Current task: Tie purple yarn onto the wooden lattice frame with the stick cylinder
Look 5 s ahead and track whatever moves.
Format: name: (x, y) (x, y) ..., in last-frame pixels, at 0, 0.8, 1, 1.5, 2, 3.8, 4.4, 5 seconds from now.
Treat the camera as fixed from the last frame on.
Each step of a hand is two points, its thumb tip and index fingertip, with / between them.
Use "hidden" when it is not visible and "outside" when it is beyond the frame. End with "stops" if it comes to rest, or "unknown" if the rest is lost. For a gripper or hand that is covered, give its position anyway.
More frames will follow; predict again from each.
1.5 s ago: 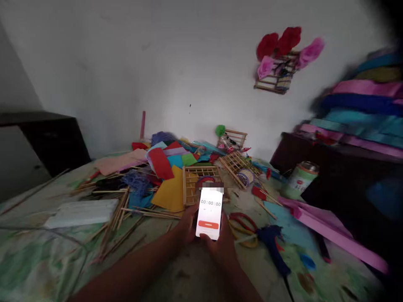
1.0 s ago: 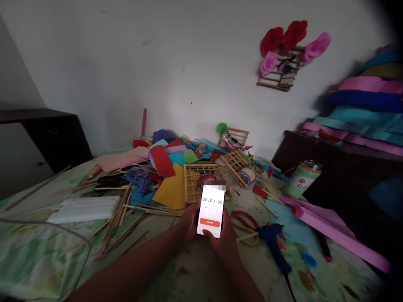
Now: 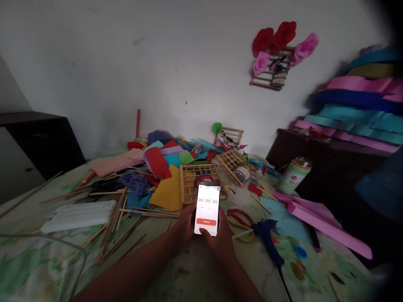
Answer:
smartphone: (207, 209) (234, 192) (258, 180) (258, 183) (259, 185) (242, 181) stops
left hand: (200, 200)/(209, 202) (208, 205)/(214, 199) (206, 204)/(213, 203) (204, 203)/(212, 203) (204, 204)/(212, 204) (208, 209)/(217, 212) stops
right hand: (205, 227)/(216, 206) (228, 204)/(243, 189) (251, 188)/(264, 184) (255, 185)/(261, 185) (256, 182)/(260, 181) (241, 186)/(245, 184) (241, 185)/(245, 183) (237, 192)/(246, 183)

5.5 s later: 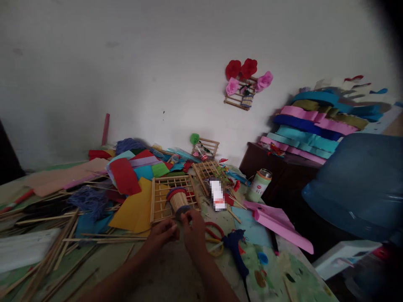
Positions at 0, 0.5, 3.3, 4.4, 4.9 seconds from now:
wooden lattice frame with red-rimmed stick cylinder: (174, 197) (174, 197) (162, 200) (167, 206) (167, 209)
right hand: (185, 214)/(184, 218) (179, 228)/(174, 237) (169, 238)/(173, 221) (189, 219)/(195, 215) (190, 220)/(200, 206)

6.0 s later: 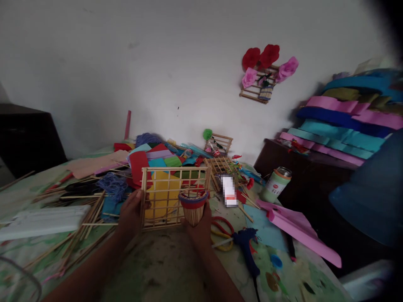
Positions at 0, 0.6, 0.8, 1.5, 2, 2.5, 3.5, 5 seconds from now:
left hand: (143, 192)/(147, 189) (146, 192)/(148, 192) (146, 192)/(148, 192) (146, 192)/(147, 193) (175, 184)/(172, 165) (191, 184)/(192, 166) (183, 191)/(192, 167) (179, 192)/(190, 167)

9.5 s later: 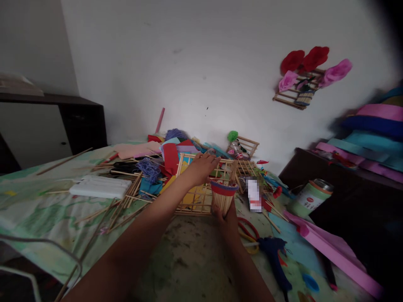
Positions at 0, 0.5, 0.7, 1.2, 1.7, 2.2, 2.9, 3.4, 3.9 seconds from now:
left hand: (209, 178)/(222, 159) (209, 181)/(222, 161) (209, 184)/(222, 161) (209, 182)/(223, 161) (212, 188)/(222, 161) (213, 187)/(222, 161) (217, 190)/(222, 161) stops

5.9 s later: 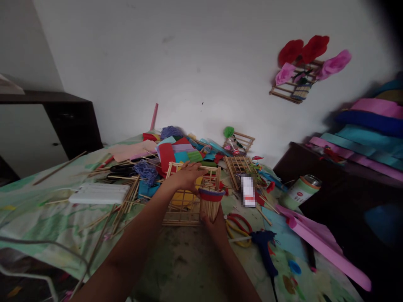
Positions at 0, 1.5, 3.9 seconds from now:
left hand: (199, 195)/(207, 172) (182, 179)/(180, 180) (178, 185)/(178, 186)

